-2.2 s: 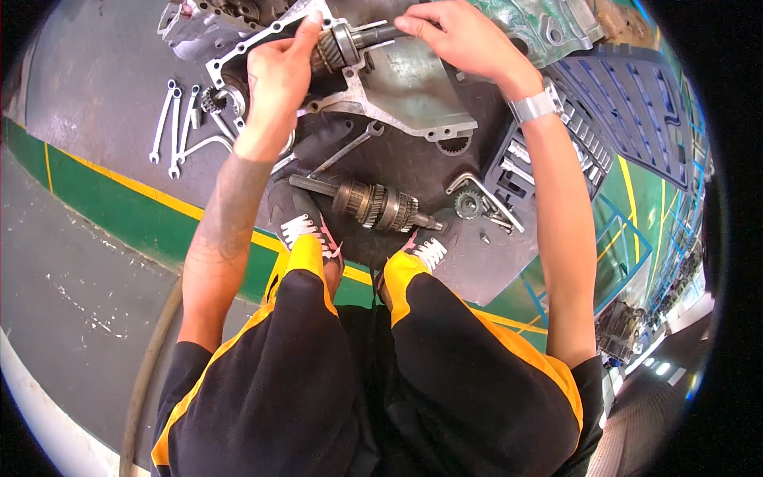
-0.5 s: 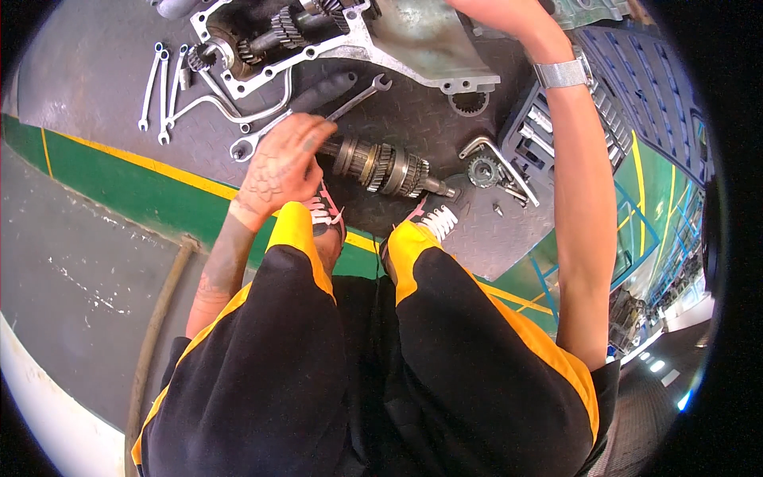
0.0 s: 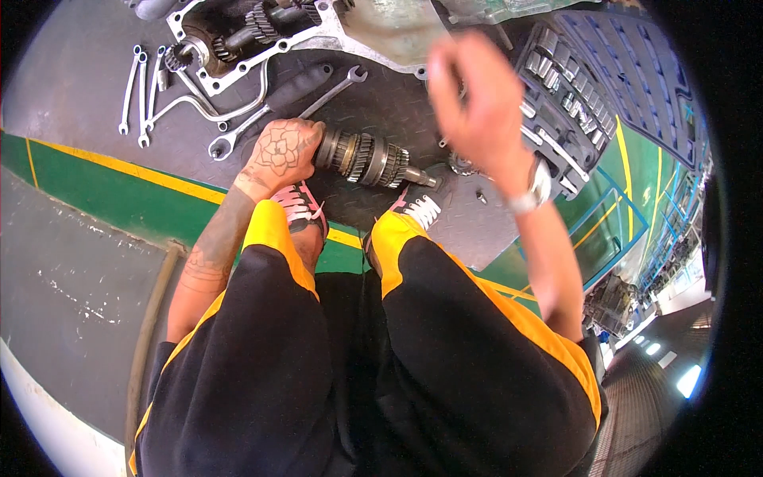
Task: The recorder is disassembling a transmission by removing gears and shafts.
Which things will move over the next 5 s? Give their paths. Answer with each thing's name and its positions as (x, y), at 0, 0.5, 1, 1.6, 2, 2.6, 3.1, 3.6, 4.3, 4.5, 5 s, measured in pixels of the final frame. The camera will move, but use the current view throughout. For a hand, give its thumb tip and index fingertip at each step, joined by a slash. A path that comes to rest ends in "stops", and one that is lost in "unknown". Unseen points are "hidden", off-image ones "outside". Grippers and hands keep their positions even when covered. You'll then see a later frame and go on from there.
main shaft with gear cluster: (364, 159) (366, 163) (344, 190) (336, 175) (315, 170) (252, 117) (211, 79) (206, 65) (234, 36) (235, 35) (223, 31)
small helical gear: (460, 163) (460, 163) (460, 163) (441, 174) (407, 145) (307, 98) (277, 50) (277, 30) (305, 13) (303, 12) outside
brass synchronizer ring: hidden hidden hidden hidden (418, 140) (321, 95) (293, 43) (296, 21) (320, 7) (317, 5) outside
large helical gear: (351, 154) (354, 161) (316, 183) (319, 173) (292, 175) (215, 134) (184, 93) (180, 78) (208, 47) (208, 47) (204, 43)
round dark bearing: (327, 149) (329, 159) (294, 179) (293, 172) (272, 180) (191, 150) (162, 111) (155, 99) (176, 68) (179, 69) (173, 66)
left hand: (305, 152)/(318, 128) (308, 158)/(310, 146) (306, 187)/(301, 172) (303, 183)/(294, 172) (285, 184)/(272, 177) (226, 145)/(210, 148) (188, 116)/(173, 121) (186, 107)/(167, 115) (192, 81)/(180, 82) (190, 83)/(182, 81) (194, 81)/(185, 72)
right hand: (422, 70)/(427, 58) (406, 186)/(405, 147) (424, 209)/(443, 158) (429, 183)/(441, 168) (404, 168)/(421, 130) (350, 82)/outside outside outside outside outside outside

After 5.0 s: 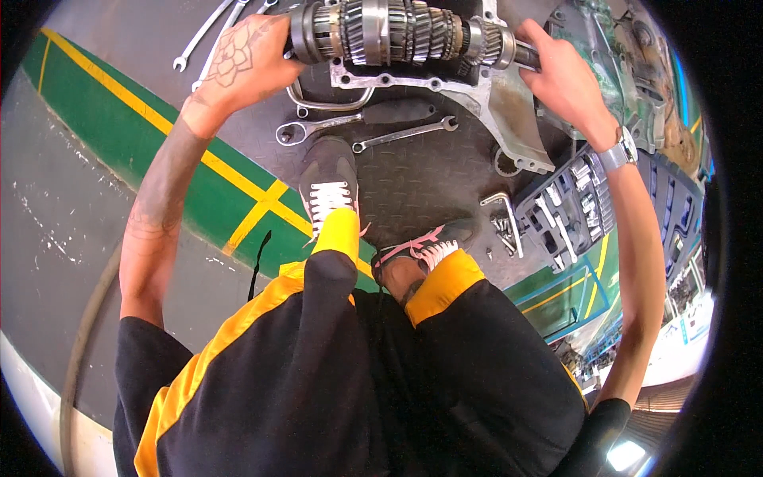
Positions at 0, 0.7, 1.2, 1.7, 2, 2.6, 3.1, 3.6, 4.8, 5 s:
main shaft with gear cluster: (376, 30) (387, 31) (389, 31) (382, 31) (381, 29) (375, 31) (357, 23) (313, 65) (405, 174) (410, 178)
input shaft with gear and bearing: (501, 47) (509, 51) (512, 51) (505, 48) (504, 47) (495, 47) (474, 41) (490, 122) (457, 213) (454, 218)
small helical gear: (441, 33) (453, 39) (455, 38) (444, 36) (443, 35) (438, 34) (421, 31) (373, 78) (438, 196) (440, 202)
brass synchronizer ring: (457, 36) (467, 41) (468, 39) (460, 37) (459, 36) (453, 36) (413, 59) (383, 79) (439, 199) (442, 205)
large helical gear: (354, 30) (369, 31) (374, 30) (361, 30) (359, 29) (353, 29) (329, 22) (281, 61) (396, 165) (401, 170)
round dark bearing: (305, 32) (318, 33) (321, 33) (313, 32) (311, 32) (311, 34) (291, 28) (240, 70) (376, 152) (380, 153)
left hand: (300, 55)/(292, 39) (305, 54)/(302, 23) (306, 58)/(304, 14) (316, 68)/(303, 26) (313, 74)/(299, 26) (305, 42)/(306, 24) (289, 38)/(278, 24) (237, 85)/(227, 71) (368, 155)/(368, 145) (369, 156)/(374, 142)
right hand: (530, 72)/(524, 38) (528, 70)/(527, 38) (526, 70)/(527, 37) (523, 69)/(518, 33) (523, 70)/(518, 34) (524, 65)/(514, 30) (538, 67)/(537, 54) (533, 157)/(542, 148) (451, 228)/(470, 216) (444, 225)/(462, 221)

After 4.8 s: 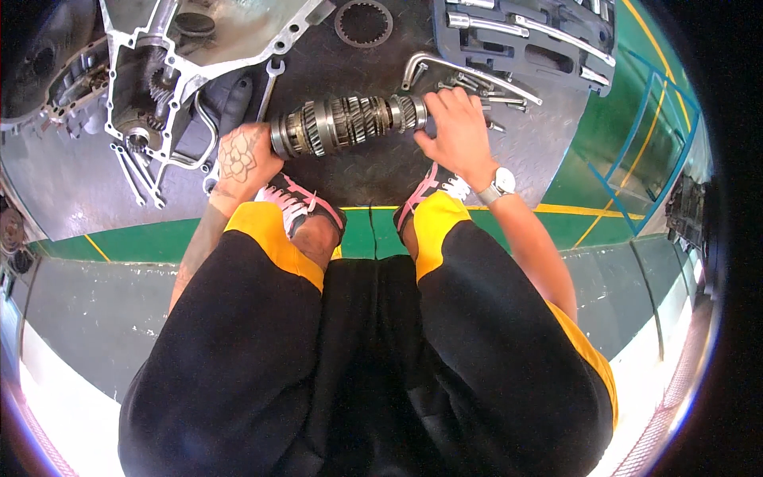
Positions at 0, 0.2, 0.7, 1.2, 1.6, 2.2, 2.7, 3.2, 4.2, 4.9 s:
main shaft with gear cluster: (328, 125) (333, 126) (332, 121) (334, 119) (328, 123) (327, 123) (327, 123) (326, 123) (325, 122) (252, 139)
input shaft with gear and bearing: (414, 112) (417, 120) (411, 110) (426, 123) hidden hidden hidden hidden hidden (448, 114)
small helical gear: (374, 116) (378, 120) (380, 110) (383, 108) (374, 112) (374, 112) (375, 110) (373, 114) (425, 108) (417, 113)
large helical gear: (311, 128) (319, 127) (327, 121) (328, 119) (319, 124) (317, 124) (317, 123) (317, 124) (310, 125) (294, 124)
left hand: (276, 145)/(270, 139) (279, 145)/(271, 133) (278, 141)/(274, 127) (280, 142)/(273, 132) (280, 143)/(272, 132) (278, 144)/(272, 131) (279, 144)/(271, 132) (278, 143)/(271, 130) (263, 154)/(266, 126) (398, 117)/(409, 88)
right hand: (423, 132)/(428, 104) (412, 135)/(425, 116) (402, 131)/(398, 87) (404, 139)/(411, 85) (383, 139)/(374, 88) (392, 133)/(372, 82) (390, 126)/(381, 87) (377, 139)/(362, 90) (421, 132)/(415, 87) (460, 135)/(462, 94)

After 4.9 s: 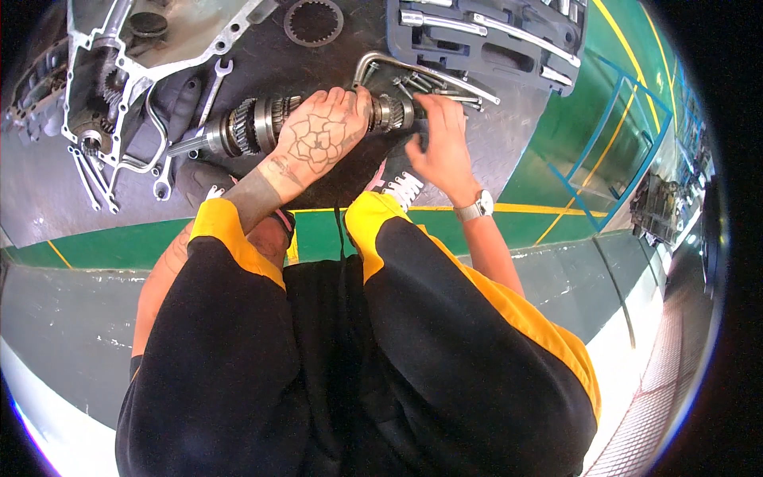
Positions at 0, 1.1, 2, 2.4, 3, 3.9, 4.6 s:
input shaft with gear and bearing: (399, 113) (347, 120) (318, 126) (304, 113) (349, 85) (329, 120) (305, 135)
small helical gear: (367, 113) (278, 121) (249, 121) (238, 90) (252, 98) (264, 111) (249, 136)
brass synchronizer ring: hidden (297, 117) (263, 115) (236, 79) (258, 75) (285, 72) (285, 72)
left hand: (347, 117)/(360, 88) (301, 150)/(297, 77) (271, 146)/(260, 79) (210, 83)/(248, 73) (278, 101)/(256, 68) (292, 130)/(278, 80) (274, 167)/(254, 92)
right hand: (412, 135)/(414, 93) (348, 149)/(328, 75) (297, 156)/(286, 86) (283, 149)/(280, 78) (329, 102)/(335, 63) (304, 151)/(299, 88) (285, 167)/(270, 102)

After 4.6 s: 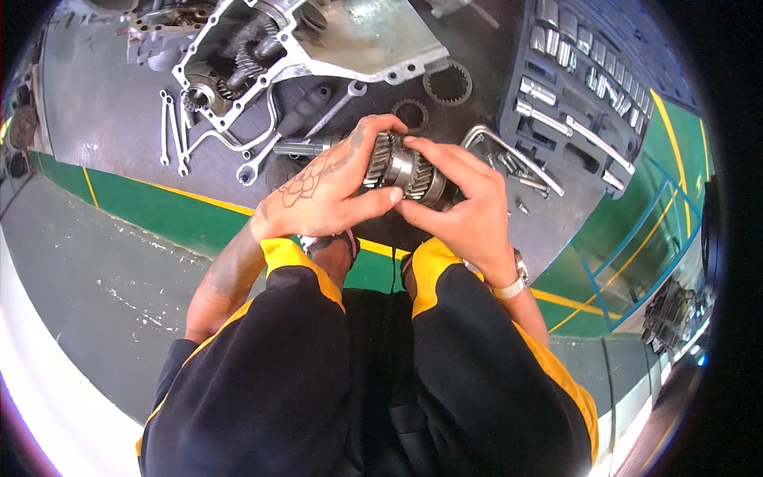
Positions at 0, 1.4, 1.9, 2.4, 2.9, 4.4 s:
main shaft with gear cluster: (304, 147) (304, 147) (304, 147) (304, 147) (304, 147) (272, 166)
input shaft with gear and bearing: (424, 179) (281, 13) (266, 18) stops
small helical gear: (381, 161) (220, 56) (386, 199) (482, 191) hidden hidden
left hand: (394, 196)/(397, 125) (214, 37)/(241, 31) (395, 182)/(397, 151) (404, 139)/(414, 113) (419, 111)/(411, 100) (387, 193)/(385, 141)
right hand: (403, 200)/(412, 141) outside (387, 224)/(372, 161) (464, 193)/(485, 172) (450, 180)/(454, 152) (438, 119)/(437, 80)

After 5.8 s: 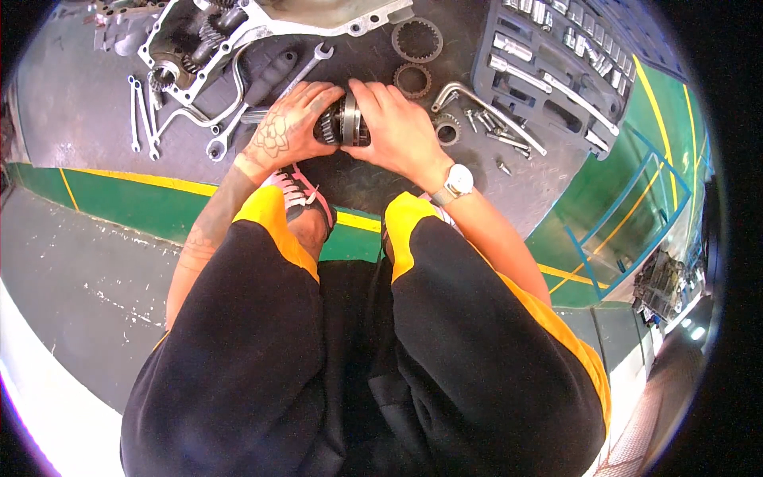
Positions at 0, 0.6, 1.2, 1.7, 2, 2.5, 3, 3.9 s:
main shaft with gear cluster: (349, 120) (383, 132) (481, 180) (454, 154) (474, 162) (453, 121) (421, 115) (176, 76)
large helical gear: (328, 124) (318, 129) (315, 98) stops
toothed synchronizer ring: hidden (341, 122) (351, 113) (359, 106) stops
left hand: (331, 139)/(343, 89) (315, 143)/(337, 98) (411, 174)/(441, 126) (461, 185)/(472, 131) (458, 174)/(475, 120) (478, 177)/(465, 102) (424, 158)/(406, 103) (194, 94)/(163, 76)
right hand: (354, 146)/(353, 86) (391, 160)/(396, 105) (472, 207)/(496, 155) (455, 194)/(484, 149) (481, 217)/(506, 115) (431, 202)/(485, 97) (431, 103)/(420, 78) (353, 13)/outside

